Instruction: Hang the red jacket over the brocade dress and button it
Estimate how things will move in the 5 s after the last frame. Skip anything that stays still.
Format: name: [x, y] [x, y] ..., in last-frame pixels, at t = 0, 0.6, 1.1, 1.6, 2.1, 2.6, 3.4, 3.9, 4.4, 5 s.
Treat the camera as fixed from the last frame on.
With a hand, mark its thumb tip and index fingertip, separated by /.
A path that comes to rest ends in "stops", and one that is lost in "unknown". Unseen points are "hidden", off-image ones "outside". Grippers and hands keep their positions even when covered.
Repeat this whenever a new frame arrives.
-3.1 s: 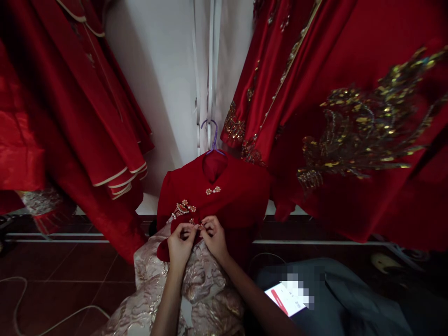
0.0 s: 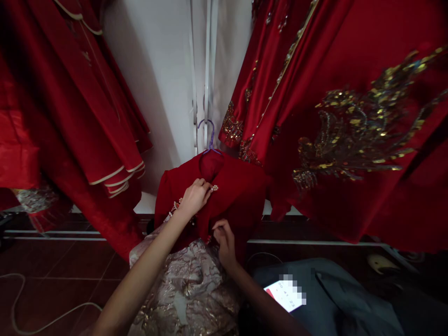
red jacket with floral buttons: [212, 202] [207, 203] [202, 178] [154, 226] stops
pink and gold brocade dress: [189, 285] [189, 285] [189, 285] [196, 259] [196, 259] [196, 265] [197, 262] stops
left hand: [214, 192]/[213, 190] [205, 185]/[206, 181] [161, 175]/[165, 169] unknown
right hand: [218, 231]/[215, 231] [210, 173]/[213, 169] [237, 175]/[249, 175] [248, 171]/[248, 175] [262, 178]/[265, 183] [244, 194]/[243, 195] [278, 174]/[279, 176] [258, 166]/[256, 165] [252, 163]/[251, 164] [251, 164]/[252, 166]

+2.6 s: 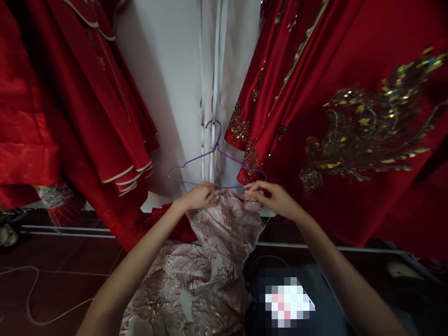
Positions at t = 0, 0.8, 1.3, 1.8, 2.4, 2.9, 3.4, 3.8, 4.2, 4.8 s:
red jacket with floral buttons: [175, 227] [175, 227] [175, 227] [175, 227] [175, 227] [168, 221] [166, 213] [177, 206] [168, 204] [181, 188]
left hand: [217, 196]/[217, 199] [214, 208]/[215, 210] [228, 210]/[229, 212] [176, 192]/[177, 194] [171, 184]/[174, 183] [175, 192]/[176, 191] [178, 163]/[178, 165] [200, 161]/[199, 166] [185, 164]/[192, 168] [188, 170]/[192, 170]
right hand: [251, 193]/[250, 195] [286, 175]/[287, 177] [265, 166]/[264, 165] [259, 163]/[258, 164] [259, 164]/[259, 166] [256, 166]/[257, 169] [253, 172]/[255, 174] [245, 166]/[255, 175] [224, 187]/[220, 189] [229, 171]/[233, 163]

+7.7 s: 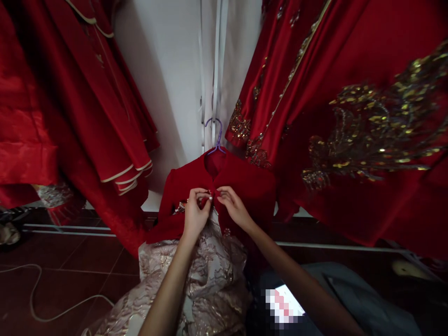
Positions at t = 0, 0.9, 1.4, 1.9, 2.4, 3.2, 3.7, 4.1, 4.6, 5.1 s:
left hand: [210, 201]/[207, 193] [215, 203]/[217, 200] [219, 217]/[226, 199] [171, 228]/[175, 224] [225, 225]/[228, 222] [195, 214]/[188, 205] [193, 209]/[191, 204] [194, 209]/[191, 204] [193, 208]/[192, 204] [205, 224]/[202, 218]
right hand: [221, 197]/[218, 192] [221, 200]/[219, 190] [223, 208]/[222, 187] [255, 221]/[252, 212] [234, 213]/[240, 204] [204, 209]/[199, 204] [199, 206]/[195, 201] [199, 204]/[195, 201] [199, 203]/[194, 199] [213, 225]/[213, 219]

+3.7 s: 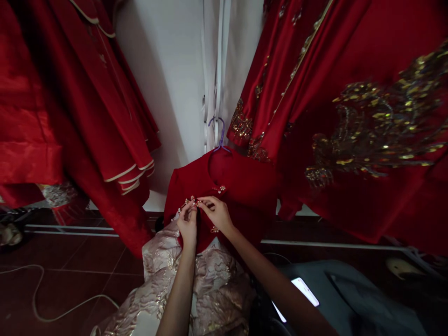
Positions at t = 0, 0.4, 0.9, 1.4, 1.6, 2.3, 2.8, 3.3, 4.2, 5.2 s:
left hand: [196, 209]/[194, 203] [197, 208]/[194, 203] [196, 207]/[195, 204] [208, 223]/[205, 217] [216, 232]/[211, 219] [208, 224]/[207, 222] [209, 225]/[208, 223] [210, 227]/[209, 226] [209, 229]/[206, 225] [211, 228]/[210, 227]
right hand: [202, 205]/[198, 200] [203, 204]/[198, 200] [202, 202]/[197, 198] [216, 224]/[217, 218] [221, 233]/[223, 229] [214, 218]/[212, 213] [214, 220]/[212, 213] [214, 223]/[212, 216] [224, 218]/[221, 215] [216, 225]/[215, 222]

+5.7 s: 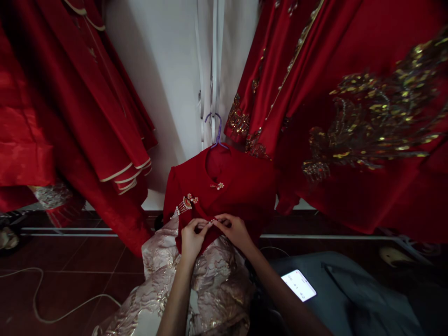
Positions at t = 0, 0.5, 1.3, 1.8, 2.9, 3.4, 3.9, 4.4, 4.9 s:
red jacket with floral buttons: [220, 197] [219, 197] [220, 196] [221, 196] [219, 189] [223, 179] [171, 218] stops
pink and gold brocade dress: [201, 283] [201, 283] [201, 283] [201, 283] [201, 283] [201, 283] [210, 249] [207, 250] [207, 254]
left hand: [210, 225]/[209, 224] [210, 224]/[206, 221] [199, 198]/[202, 200] [220, 188]/[219, 183] [189, 176]/[190, 159] unknown
right hand: [215, 222]/[215, 219] [216, 223]/[214, 221] [219, 229]/[218, 226] [229, 232]/[231, 231] [221, 169]/[241, 162] [261, 176]/[264, 183] [254, 166]/[253, 165] [268, 165]/[269, 169] [261, 186]/[262, 187]

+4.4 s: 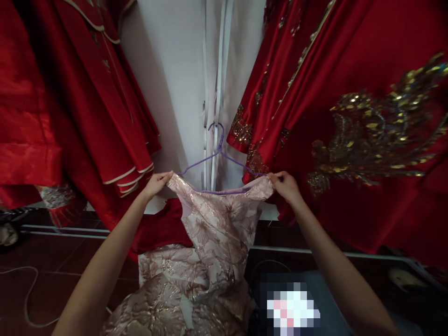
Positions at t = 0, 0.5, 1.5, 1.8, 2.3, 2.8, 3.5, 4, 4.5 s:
red jacket with floral buttons: [162, 227] [162, 227] [162, 227] [162, 227] [162, 227] [162, 227] [170, 225] [173, 214] [177, 207]
left hand: [175, 174]/[177, 180] [194, 193]/[195, 197] [216, 197]/[218, 200] [224, 200]/[227, 202] [173, 191]/[175, 194] [172, 190]/[174, 190] [177, 201]/[173, 201] [185, 161]/[184, 165] [197, 168]/[192, 176]
right hand: [268, 175]/[270, 180] [261, 197]/[262, 198] [283, 179]/[283, 177] [263, 169]/[261, 168] [261, 167]/[262, 167] [261, 167]/[261, 167] [255, 171]/[256, 172] [254, 178]/[257, 180] [238, 172]/[245, 183]

